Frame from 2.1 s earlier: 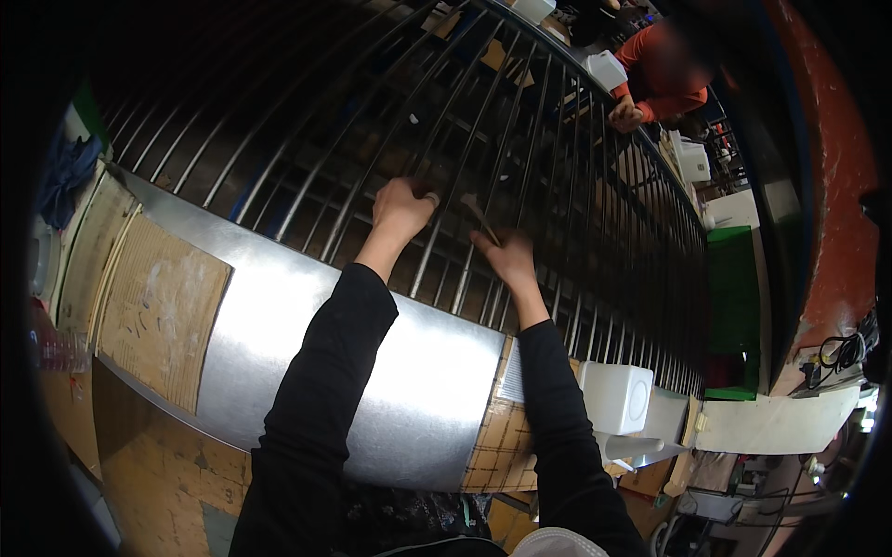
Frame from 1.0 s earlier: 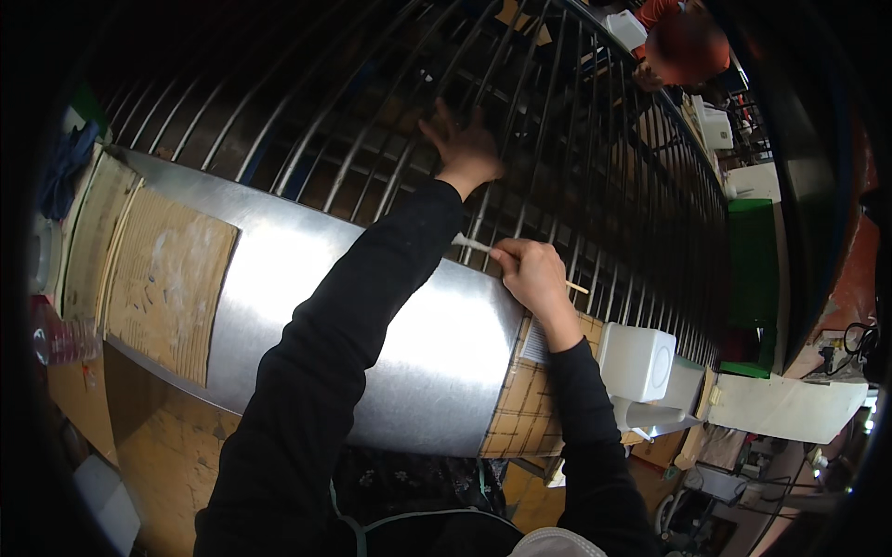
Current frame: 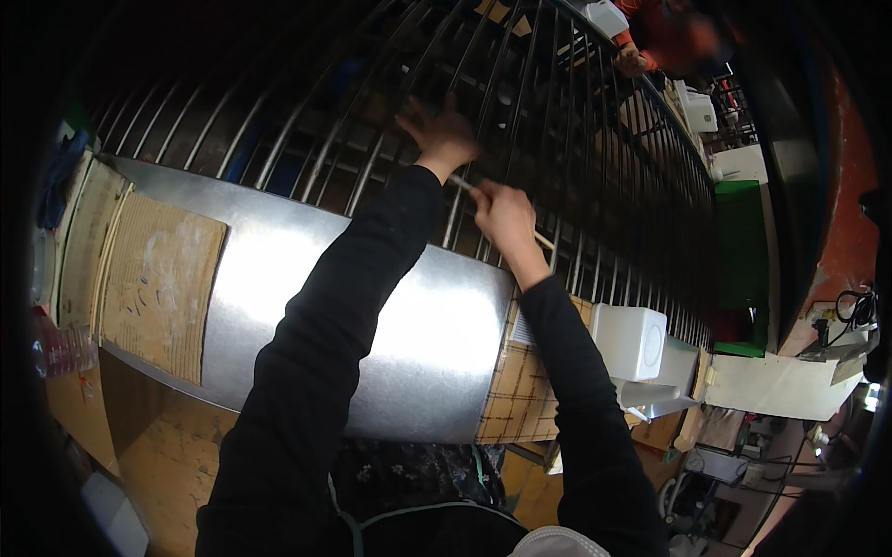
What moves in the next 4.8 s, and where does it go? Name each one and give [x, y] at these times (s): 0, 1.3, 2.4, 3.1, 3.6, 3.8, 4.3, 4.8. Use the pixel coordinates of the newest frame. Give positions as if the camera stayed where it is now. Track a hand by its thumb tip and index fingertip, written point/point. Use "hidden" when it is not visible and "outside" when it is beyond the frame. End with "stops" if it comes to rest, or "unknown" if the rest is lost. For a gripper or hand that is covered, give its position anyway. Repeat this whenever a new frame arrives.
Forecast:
wooden stick with white swab tip: [498, 209] [497, 243] [491, 227] [492, 253] [489, 228] [487, 232] [485, 225] [475, 244]
left hand: [469, 156]/[463, 121] [465, 150]/[458, 125] [462, 145]/[448, 119] [451, 154]/[446, 130] [451, 153]/[444, 123] [453, 157]/[443, 123] [454, 155]/[440, 130] [451, 153]/[437, 132]
right hand: [475, 195]/[476, 194] [466, 231]/[467, 233] [462, 211]/[461, 210] [467, 239]/[466, 241] [448, 227]/[447, 220] [447, 227]/[447, 220] [449, 214]/[448, 212] [444, 231]/[444, 236]

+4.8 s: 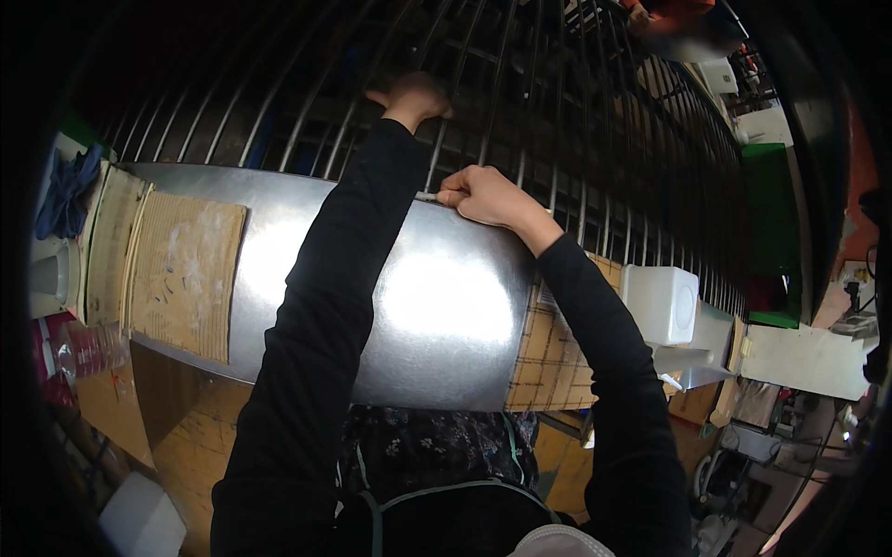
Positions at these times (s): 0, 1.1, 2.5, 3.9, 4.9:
wooden stick with white swab tip: [477, 201] [472, 170] [527, 137] [542, 168] [523, 151]
left hand: [448, 114]/[433, 95] [440, 105]/[431, 93] [434, 132]/[421, 80] [492, 205]/[474, 193] [480, 204]/[474, 196]
right hand: [442, 190]/[443, 196] [446, 179]/[451, 171] [483, 153]/[481, 158] [542, 166]/[543, 165] [510, 146]/[506, 145]

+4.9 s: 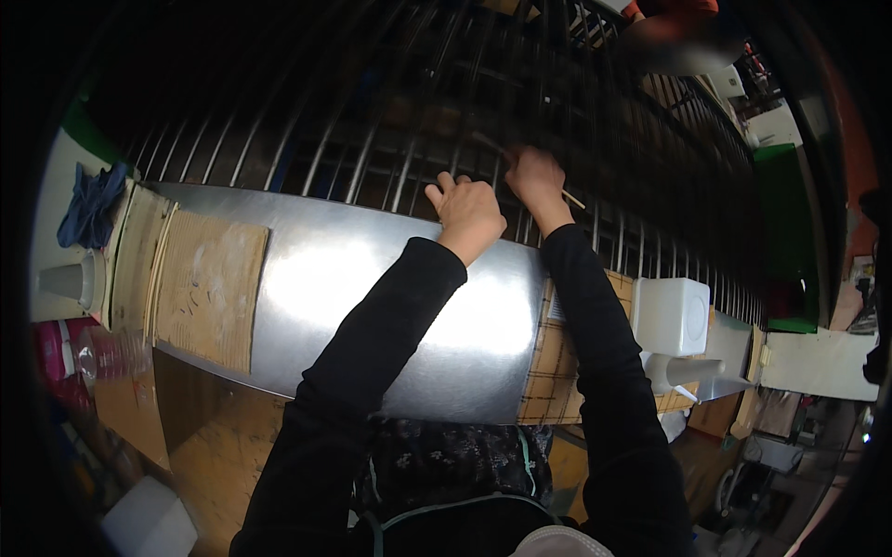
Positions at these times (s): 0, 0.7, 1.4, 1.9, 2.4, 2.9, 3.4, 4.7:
wooden stick with white swab tip: [525, 167] [523, 195] [521, 169] [518, 187] [514, 193] [511, 173] [511, 159] [518, 97]
left hand: [484, 221]/[478, 213] [486, 220]/[482, 211] [487, 216]/[482, 208] [481, 213]/[475, 202] [477, 208]/[473, 202] [474, 211]/[469, 201] [471, 210]/[465, 202] [494, 180]/[488, 176]
right hand: [512, 163]/[509, 161] [511, 187]/[507, 183] [506, 169]/[505, 164] [506, 182]/[503, 175] [502, 185]/[499, 181] [496, 167]/[494, 161] [495, 164]/[492, 153] [511, 100]/[512, 95]

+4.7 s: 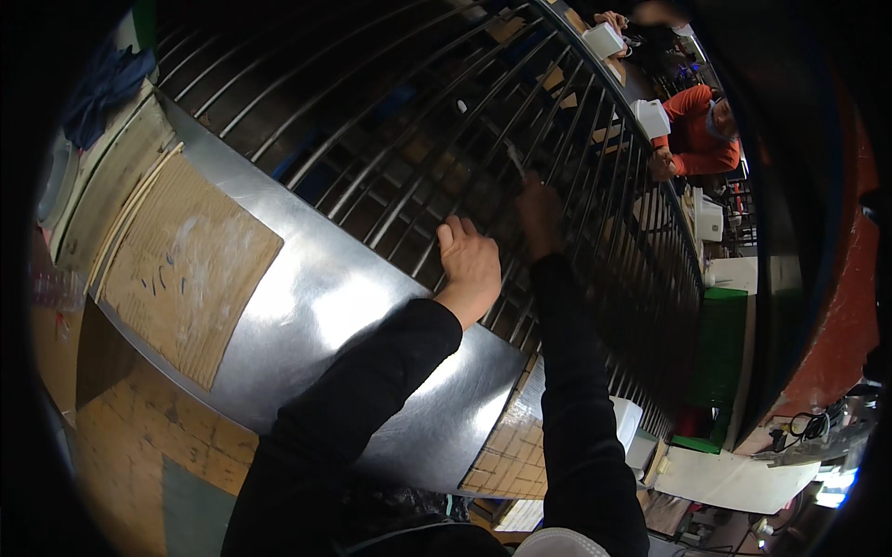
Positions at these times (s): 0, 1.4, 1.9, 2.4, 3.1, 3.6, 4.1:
wooden stick with white swab tip: [528, 185] [533, 174] [521, 205] [516, 226] [515, 193] [566, 284] [512, 314]
left hand: [478, 257]/[474, 250] [477, 249]/[471, 243] [474, 247]/[467, 242] [467, 244]/[462, 235] [465, 242]/[462, 232] [470, 233]/[457, 220] [461, 177]/[447, 154]
right hand: [521, 186]/[523, 181] [529, 177]/[531, 170] [517, 210]/[516, 197] [514, 215]/[514, 202] [511, 194]/[512, 185] [570, 286]/[564, 286] [505, 306]/[506, 309]

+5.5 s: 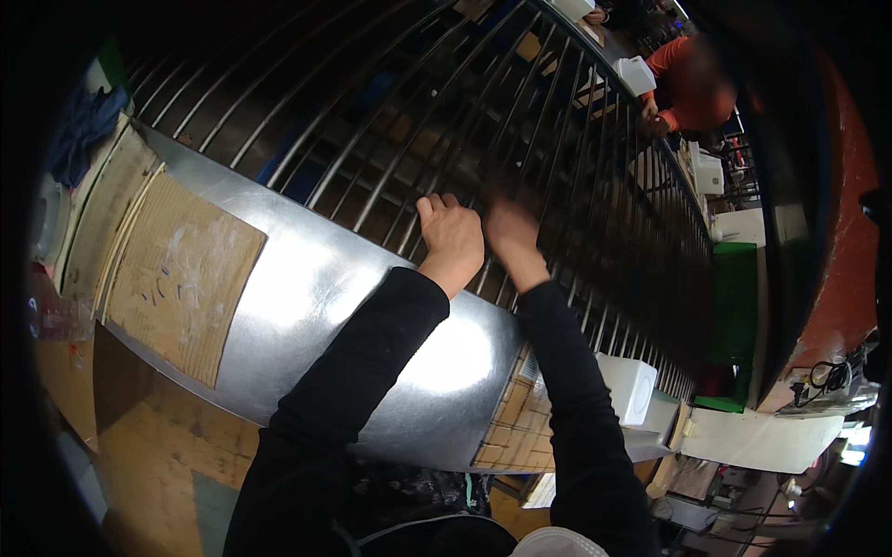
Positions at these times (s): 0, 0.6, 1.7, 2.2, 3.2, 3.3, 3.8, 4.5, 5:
wooden stick with white swab tip: [505, 216] [502, 220] [520, 125] [527, 257] [558, 204] [554, 198] [553, 207] [531, 248] [558, 231]
left hand: [460, 234]/[456, 224] [462, 240]/[459, 232] [463, 233]/[456, 224] [460, 169]/[449, 152] [454, 172]/[449, 161] [452, 176]/[445, 162] [456, 174]/[450, 160] [457, 175]/[453, 154] [452, 166]/[446, 150]
right hand: [490, 206]/[491, 189] [496, 219]/[497, 201] [514, 130]/[517, 122] [527, 254]/[525, 251] [552, 204]/[553, 199] [549, 204]/[550, 198] [548, 208]/[550, 206] [525, 251]/[523, 242] [535, 221]/[541, 212]

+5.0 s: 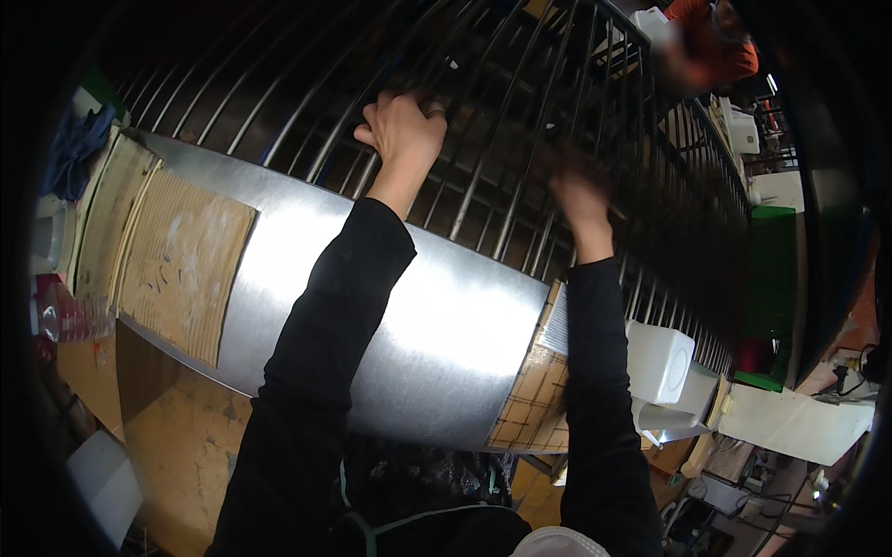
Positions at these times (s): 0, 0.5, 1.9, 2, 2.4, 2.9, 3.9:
wooden stick with white swab tip: [564, 174] [542, 195] [488, 222] [488, 224] [493, 225] [487, 241] [503, 221]
left hand: [435, 112]/[428, 97] [458, 127]/[442, 116] [450, 175]/[448, 132] [454, 174]/[449, 133] [454, 176]/[444, 172] [452, 177]/[444, 171] [447, 172]/[441, 164]
right hand: [537, 164]/[543, 154] [530, 187]/[533, 182] [470, 211]/[465, 210] [469, 212]/[465, 213] [470, 210]/[469, 211] [475, 230]/[477, 234] [479, 210]/[475, 206]

